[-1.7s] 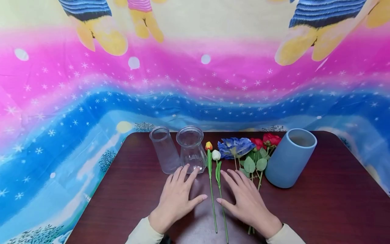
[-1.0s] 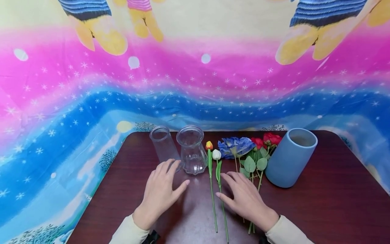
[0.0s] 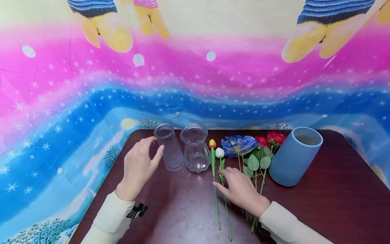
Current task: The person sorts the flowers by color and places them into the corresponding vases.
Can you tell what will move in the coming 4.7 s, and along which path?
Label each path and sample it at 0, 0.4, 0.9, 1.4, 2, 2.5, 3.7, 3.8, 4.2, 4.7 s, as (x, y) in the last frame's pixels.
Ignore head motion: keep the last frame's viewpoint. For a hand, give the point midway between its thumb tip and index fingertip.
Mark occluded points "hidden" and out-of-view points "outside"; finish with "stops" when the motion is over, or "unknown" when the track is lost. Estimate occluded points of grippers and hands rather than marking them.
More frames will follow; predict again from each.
yellow-orange tulip: (214, 170) (214, 170) (214, 170) (214, 170) (214, 170) (213, 167) (215, 163) (215, 162) (215, 159) (219, 154)
left hand: (161, 143) (156, 137) (155, 131) stops
right hand: (218, 180) (217, 181) (216, 183) (217, 184) (215, 184) (217, 182) (222, 174) (222, 173) (224, 171) (223, 169)

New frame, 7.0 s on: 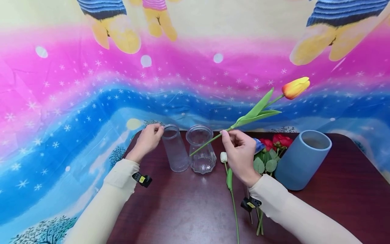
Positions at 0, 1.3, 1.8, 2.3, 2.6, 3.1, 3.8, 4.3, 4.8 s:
yellow-orange tulip: (238, 124) (225, 104) (207, 103) (193, 109) (187, 112) (179, 116) (175, 119) (176, 127) (176, 127)
right hand: (224, 135) (210, 115) (197, 113) (185, 118) (181, 122) (175, 129) (173, 133) stops

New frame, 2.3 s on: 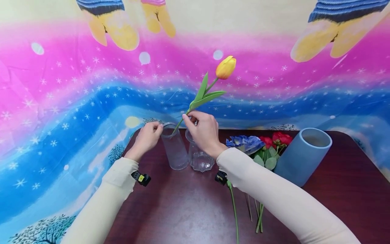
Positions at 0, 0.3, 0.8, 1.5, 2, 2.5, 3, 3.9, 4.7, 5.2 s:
yellow-orange tulip: (193, 107) (187, 110) (178, 114) (174, 118) (175, 126) stops
right hand: (185, 117) (180, 120) (174, 127) (172, 132) (171, 132) (172, 130) (174, 132) (188, 138) (207, 142) (216, 148)

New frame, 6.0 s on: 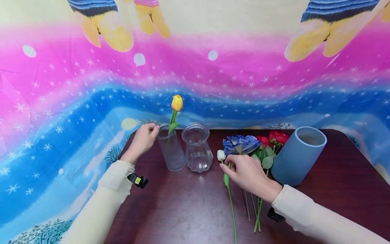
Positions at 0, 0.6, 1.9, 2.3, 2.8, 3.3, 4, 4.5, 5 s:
white tulip: (228, 186) (228, 186) (227, 187) (227, 187) (227, 186) (225, 182) (223, 175) (223, 167) (223, 155)
right hand: (225, 168) (229, 185) (232, 194) (233, 193) (235, 192) (233, 188) (233, 182) (233, 175) (231, 166)

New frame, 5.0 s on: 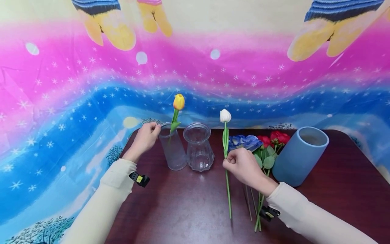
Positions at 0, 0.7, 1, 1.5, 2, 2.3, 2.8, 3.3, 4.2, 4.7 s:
white tulip: (225, 155) (225, 143) (224, 141) (222, 137) (218, 135) (214, 134) (207, 129) (200, 122) (188, 106) (184, 103)
right hand: (232, 165) (226, 155) (224, 152) (221, 148) (215, 145) (212, 143) (203, 139) (196, 131) (183, 113) (179, 109)

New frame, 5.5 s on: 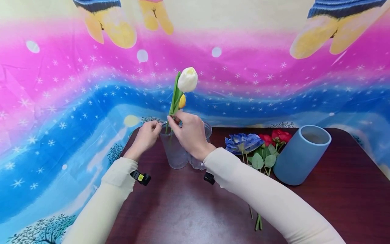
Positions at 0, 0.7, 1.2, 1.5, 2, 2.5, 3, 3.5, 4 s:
white tulip: (172, 112) (168, 119) (169, 122) (168, 123) (173, 131) stops
right hand: (170, 119) (167, 128) (168, 130) (168, 132) (167, 136) (167, 138) (168, 142) (174, 143) (184, 149)

